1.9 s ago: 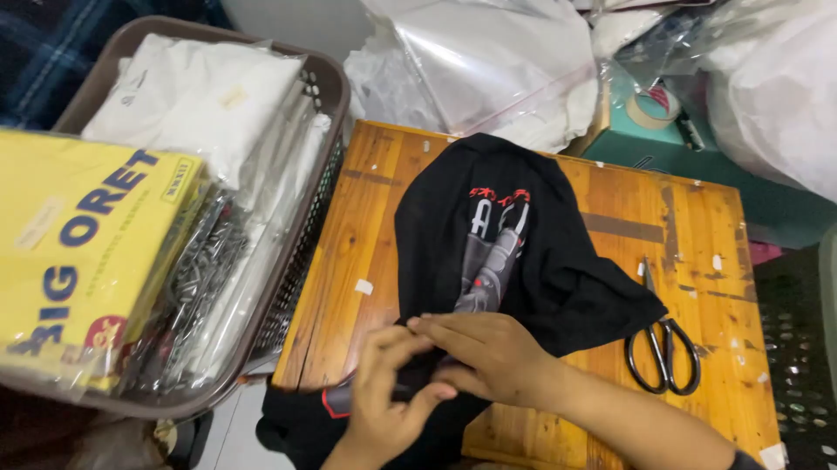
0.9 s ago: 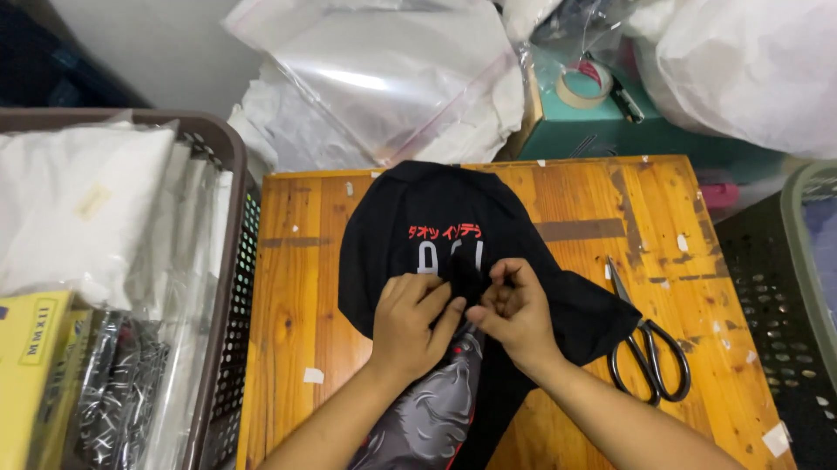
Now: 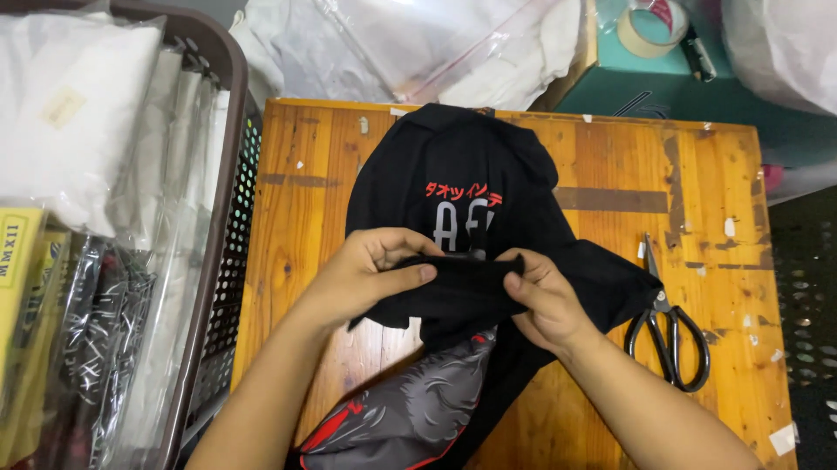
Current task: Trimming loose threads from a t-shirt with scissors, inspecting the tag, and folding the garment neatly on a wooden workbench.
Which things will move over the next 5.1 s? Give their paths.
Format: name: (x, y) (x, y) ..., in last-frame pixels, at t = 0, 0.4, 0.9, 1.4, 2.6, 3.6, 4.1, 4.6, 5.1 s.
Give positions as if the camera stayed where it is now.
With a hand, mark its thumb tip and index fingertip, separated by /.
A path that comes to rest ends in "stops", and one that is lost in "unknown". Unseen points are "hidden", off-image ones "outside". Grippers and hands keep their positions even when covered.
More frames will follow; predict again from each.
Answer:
left hand: (435, 273)/(442, 251) (370, 268)/(376, 252) (416, 238)/(400, 228) (350, 209)/(383, 217) (482, 317)/(485, 319) (486, 317)/(491, 308) (480, 312)/(494, 310) (474, 317)/(490, 309) (468, 280)/(464, 280)
right hand: (507, 281)/(494, 272) (499, 305)/(516, 306) (472, 339)/(526, 314) (471, 302)/(508, 300) (518, 301)/(499, 282) (497, 274)/(517, 259) (504, 279)/(534, 273) (502, 273)/(534, 267) (497, 294)/(511, 261)

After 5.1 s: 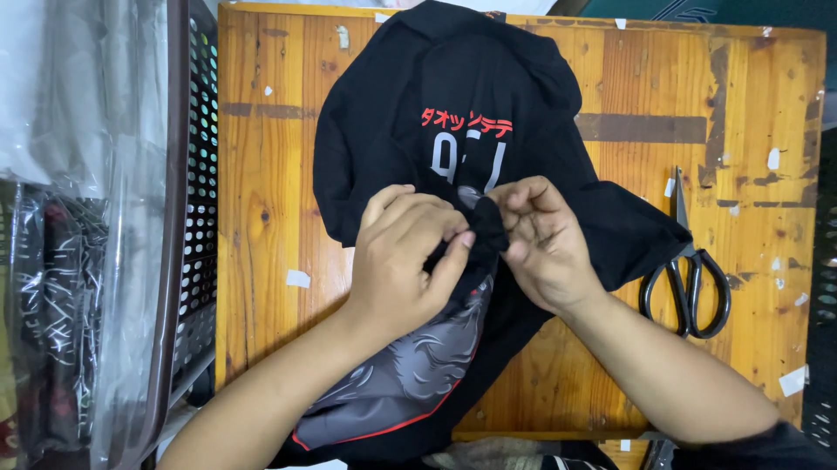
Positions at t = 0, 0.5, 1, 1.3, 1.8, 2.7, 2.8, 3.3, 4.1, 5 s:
left hand: (470, 231)/(466, 231) (467, 240)/(468, 240) (400, 211)/(403, 208) (431, 217)/(474, 236) (493, 263)/(500, 247) (482, 242)/(484, 233) (480, 242)/(481, 236) (477, 241)/(484, 236) (483, 242)/(484, 239) (474, 244)/(488, 235)
right hand: (503, 245)/(521, 205) (475, 296)/(483, 247) (483, 257)/(472, 256) (488, 261)/(481, 264) (485, 266)/(491, 244) (499, 243)/(494, 221) (493, 243)/(494, 227) (492, 242)/(491, 247) (486, 245)/(486, 243) (653, 287)/(692, 243)

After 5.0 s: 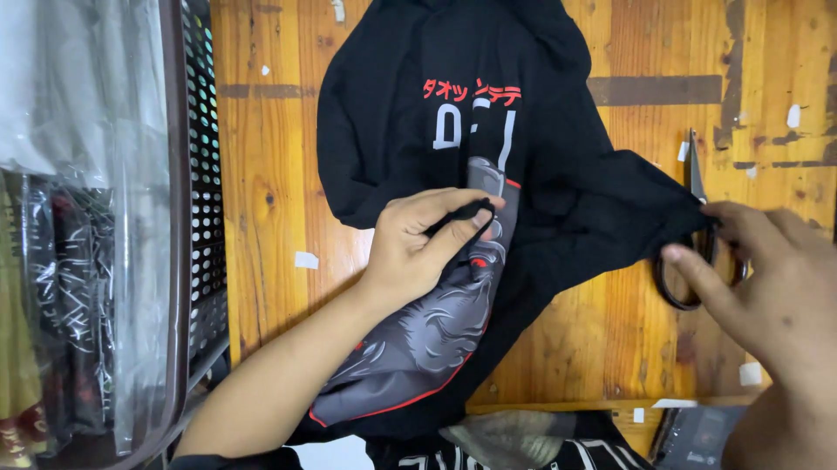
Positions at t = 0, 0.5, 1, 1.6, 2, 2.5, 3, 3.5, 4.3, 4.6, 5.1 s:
black printed t-shirt: (471, 211) (463, 223) (454, 222) (462, 205) (463, 192) stops
black-handled scissors: (698, 222) (698, 232) (796, 213) (534, 213) (532, 203) (530, 203) (533, 204) stops
left hand: (483, 215)/(497, 205) (474, 213)/(488, 205) (469, 210)/(479, 202) (466, 203)/(469, 201) (466, 206)/(462, 195) (469, 207)/(458, 202) (470, 207)/(462, 212) (466, 214)/(474, 217) (459, 197)/(456, 185) (456, 195)/(451, 180) (455, 198)/(435, 190)
right hand: (668, 254)/(709, 208) (682, 288)/(717, 213) (814, 235)/(794, 159) (559, 311)/(525, 191) (544, 273)/(522, 182) (542, 244)/(525, 183) (552, 250)/(532, 188) (557, 270)/(531, 186) (550, 257)/(538, 177) (542, 251)/(538, 175) (542, 240)/(538, 178)

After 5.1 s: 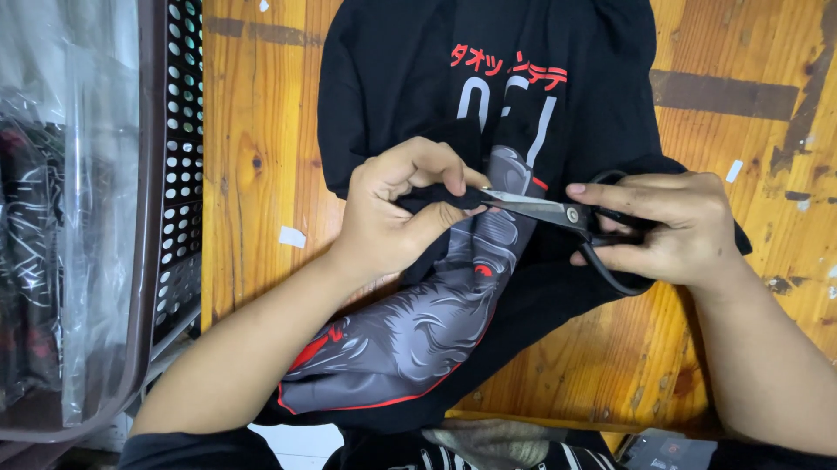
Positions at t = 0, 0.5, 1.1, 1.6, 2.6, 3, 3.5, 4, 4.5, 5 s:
left hand: (481, 204)/(459, 192) (471, 194)/(463, 205) (474, 196)/(462, 202) (478, 198)/(463, 201) (442, 205)/(462, 213) (443, 205)/(463, 214) (437, 203)/(463, 209) (431, 203)/(459, 210) stops

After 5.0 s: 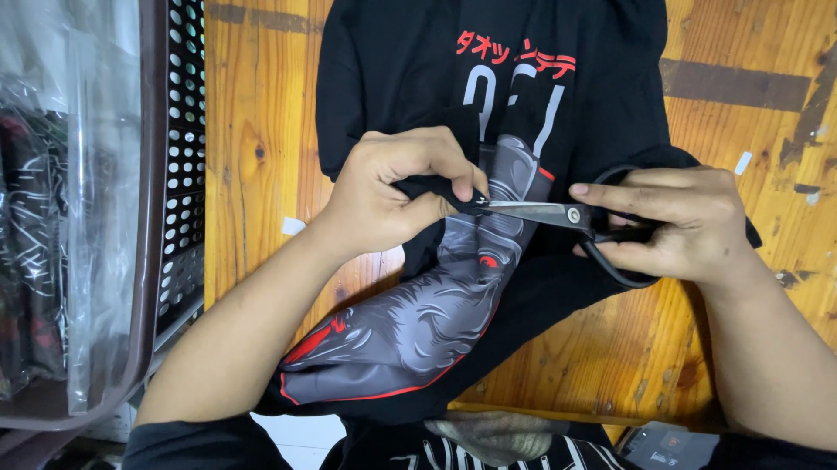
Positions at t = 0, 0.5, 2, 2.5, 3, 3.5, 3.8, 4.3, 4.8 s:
left hand: (436, 195)/(466, 198) (447, 197)/(467, 201) (467, 224)/(469, 209) (466, 230)/(464, 215) (468, 231)/(464, 211) (463, 233)/(467, 216) (466, 235)/(464, 218) (477, 234)/(468, 210) (479, 222)/(477, 207)

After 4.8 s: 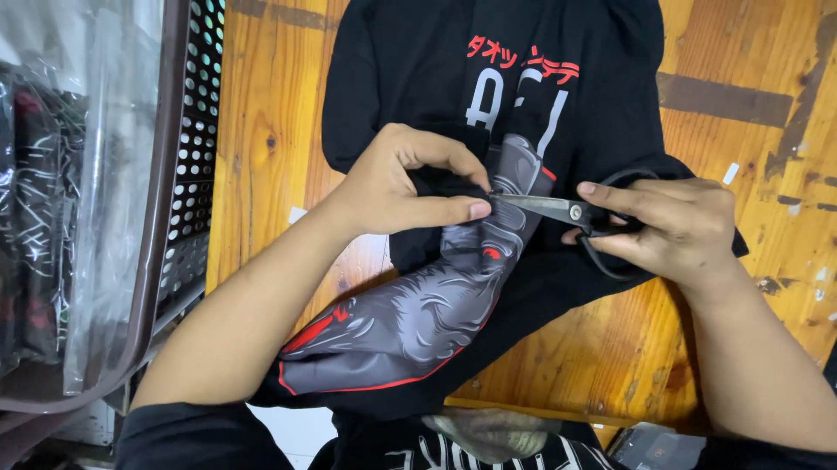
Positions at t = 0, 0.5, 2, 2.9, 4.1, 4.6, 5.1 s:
black-handled scissors: (582, 214) (580, 212) (583, 209) (577, 209) (578, 210) (576, 210) (605, 197)
left hand: (487, 209)/(486, 195) (486, 203)/(488, 187) (489, 201)/(490, 178) (490, 197)/(486, 183) (488, 196)/(487, 180) (487, 196)/(485, 183) (485, 195)/(480, 184)
right hand: (565, 240)/(585, 189) (557, 241)/(584, 185) (562, 235)/(592, 183) (559, 233)/(581, 183) (557, 232)/(586, 188) (554, 239)/(584, 186) (572, 231)/(616, 182)

